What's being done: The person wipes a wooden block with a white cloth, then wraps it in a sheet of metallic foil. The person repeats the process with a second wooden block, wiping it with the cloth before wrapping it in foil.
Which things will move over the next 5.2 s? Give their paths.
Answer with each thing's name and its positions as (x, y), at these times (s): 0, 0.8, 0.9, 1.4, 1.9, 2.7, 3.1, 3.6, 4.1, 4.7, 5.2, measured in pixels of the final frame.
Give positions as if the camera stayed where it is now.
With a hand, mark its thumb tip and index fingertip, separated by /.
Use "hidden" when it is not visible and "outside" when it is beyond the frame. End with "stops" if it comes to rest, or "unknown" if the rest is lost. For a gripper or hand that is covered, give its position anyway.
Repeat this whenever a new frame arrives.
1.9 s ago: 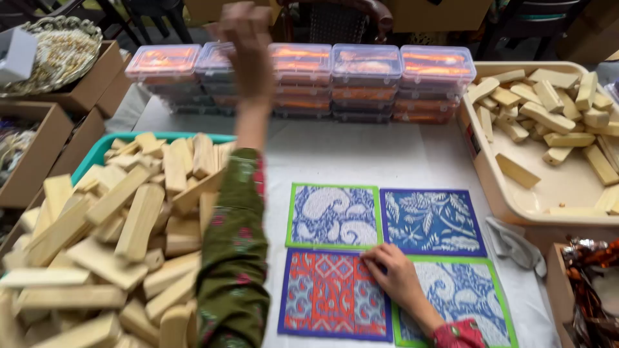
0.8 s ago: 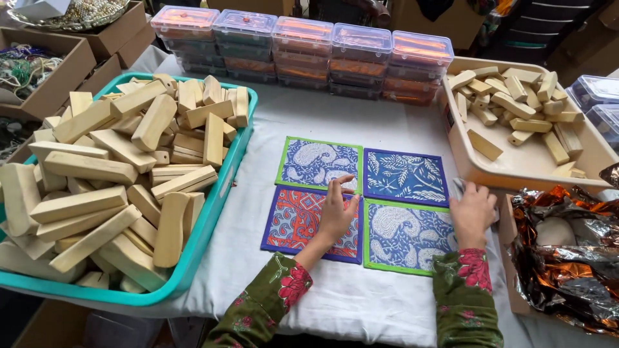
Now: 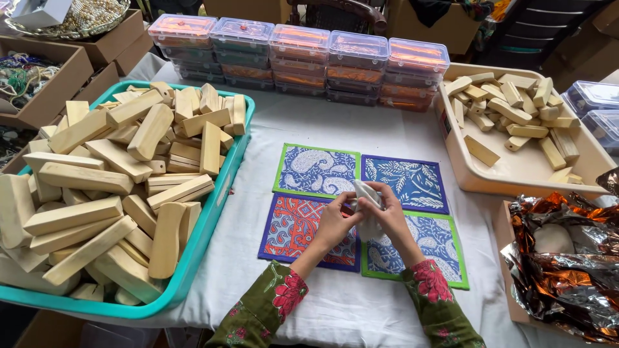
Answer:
white cloth: (368, 208) (361, 208) (363, 209) (363, 220) (362, 217) (374, 214) stops
left hand: (366, 211)/(359, 198) (362, 213)/(349, 191) (359, 212)/(351, 192) (348, 191)/(349, 191) (343, 192)/(336, 170) (371, 234)/(369, 209) (370, 235)/(372, 213) (372, 234)/(373, 211) (374, 245)/(374, 220) stops
right hand: (364, 199)/(364, 187) (370, 203)/(371, 185) (369, 203)/(372, 180) (371, 220)/(379, 218) (375, 193)/(396, 164) (431, 153)/(440, 132) (488, 152)/(496, 132) (498, 151)/(492, 151) (485, 110)/(508, 81) (504, 172)/(508, 155) (532, 102)/(565, 86)

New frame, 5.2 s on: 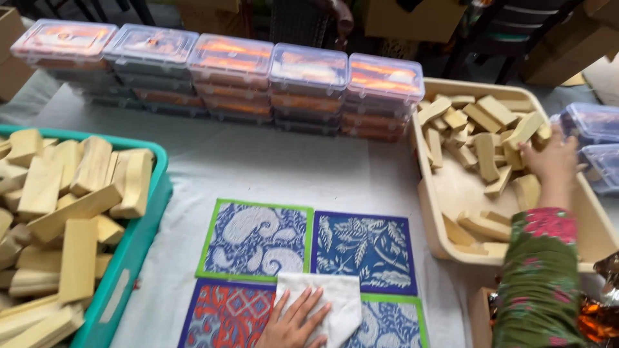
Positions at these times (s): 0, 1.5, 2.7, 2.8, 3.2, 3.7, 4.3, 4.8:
white cloth: (327, 303) (327, 303) (329, 347) (322, 337) (309, 315) (313, 310) (321, 283) (326, 285)
curved pale wooden block: hidden (496, 176) (301, 290) (315, 317) (311, 326) (307, 336) (302, 347) (302, 347)
left hand: (324, 335)/(328, 302) (326, 337)/(328, 305) (317, 347)/(323, 340) (314, 327)/(315, 319) (279, 288)/(283, 273) (279, 286)/(281, 264) (295, 297)/(282, 255) (327, 335)/(292, 290)
right hand: (520, 141)/(559, 122) (486, 187)/(513, 182) (313, 295)/(306, 257) (306, 308)/(301, 269) (329, 324)/(328, 268) (309, 313)/(309, 286) (323, 280)/(323, 256) (336, 272)/(316, 259)

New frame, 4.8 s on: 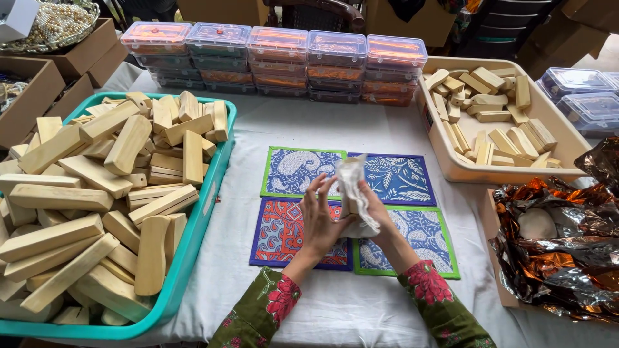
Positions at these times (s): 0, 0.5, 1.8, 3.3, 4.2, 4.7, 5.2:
white cloth: (356, 197) (364, 195) (360, 192) (357, 186) (381, 169) (351, 194) (374, 172)
pale wooden block: (346, 198) (341, 187) (334, 185) (335, 207) stops
curved pale wooden block: (343, 228) (343, 228) (343, 228) (360, 225) (369, 200) (329, 183) (367, 203)
left hand: (361, 221)/(335, 177) (342, 199)/(327, 174) (345, 206)/(335, 171) (356, 238)/(357, 218) (364, 222)/(367, 197) (346, 204)/(308, 164) (357, 210)/(352, 205)
right hand: (364, 180)/(346, 179) (364, 184)/(356, 188) (367, 182)/(359, 181) (367, 185)/(364, 184) (388, 171)/(377, 165) (355, 189)/(348, 181) (389, 172)/(379, 166)

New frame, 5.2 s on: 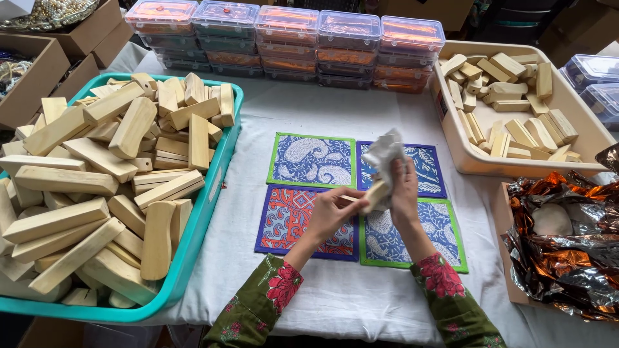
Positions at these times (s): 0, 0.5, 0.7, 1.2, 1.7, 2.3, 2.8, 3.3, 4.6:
white cloth: (384, 162) (360, 174) (345, 182) (370, 167) (346, 185) (355, 181) (388, 162) (362, 171) (466, 193)
pale wooden block: (350, 201) (350, 201) (350, 201) (350, 201) (353, 198) (356, 195) (369, 184) (358, 183) (316, 171)
curved pale wooden block: (375, 194) (362, 184) (329, 165) (321, 172) (331, 187) (349, 211) stops
left hand: (364, 201)/(359, 195) (369, 210)/(334, 158) (358, 198)/(316, 154) (311, 166)/(305, 153) (321, 169)/(312, 165) (359, 206)/(350, 180) (357, 202)/(351, 185) (363, 206)/(345, 167) (323, 172)/(313, 161)
right hand: (399, 163)/(389, 157) (375, 170)/(360, 166) (357, 181)/(346, 174) (381, 171)/(373, 171) (350, 200)/(348, 176) (364, 178)/(361, 181) (394, 163)/(387, 158) (371, 172)/(362, 163) (407, 175)/(434, 162)

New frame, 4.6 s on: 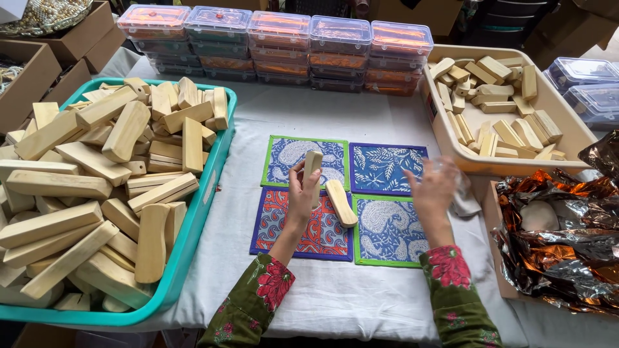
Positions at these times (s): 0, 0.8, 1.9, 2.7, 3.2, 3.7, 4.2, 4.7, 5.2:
pale wooden block: (311, 168) (320, 170) (349, 194) (351, 193) (346, 194) (344, 196) (350, 194) stops
curved pale wooden block: (340, 203) (350, 200) (351, 203) (353, 203) (347, 203) (344, 205) (351, 204) stops
left hand: (318, 172)/(308, 162) (318, 168)/(313, 162) (338, 204)/(334, 186) (355, 204)/(354, 180) unknown
right hand: (400, 174)/(426, 161) (356, 209)/(349, 186) (363, 205)/(361, 184) (365, 213)/(361, 189) (354, 212)/(351, 189) (352, 214)/(350, 193) (358, 213)/(352, 187) (357, 212)/(352, 189) (449, 169)/(456, 150)

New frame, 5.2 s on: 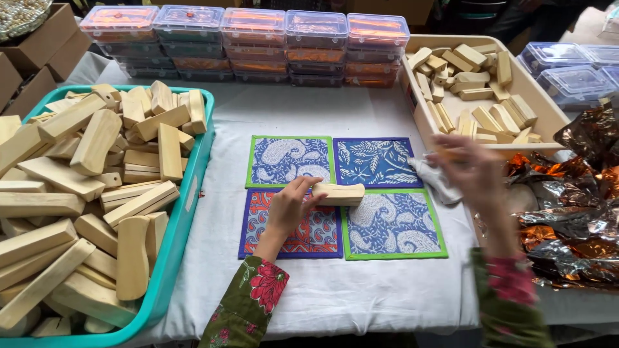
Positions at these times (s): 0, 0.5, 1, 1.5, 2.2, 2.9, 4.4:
copper and silver foil sheet: hidden (560, 195) (562, 206) (556, 138) (335, 180) (366, 163) (338, 200)
left hand: (325, 195)/(319, 178) (318, 189)/(321, 179) (316, 188)/(319, 179) (316, 185)/(319, 176) (325, 193)/(321, 174) (342, 206)/(338, 182) (306, 181)/(303, 165)
right hand: (430, 160)/(436, 142) (554, 198)/(556, 193) (549, 221)/(553, 206) (618, 149)/outside (363, 175)/(367, 170) (394, 162)/(395, 155) (363, 180)/(367, 159)

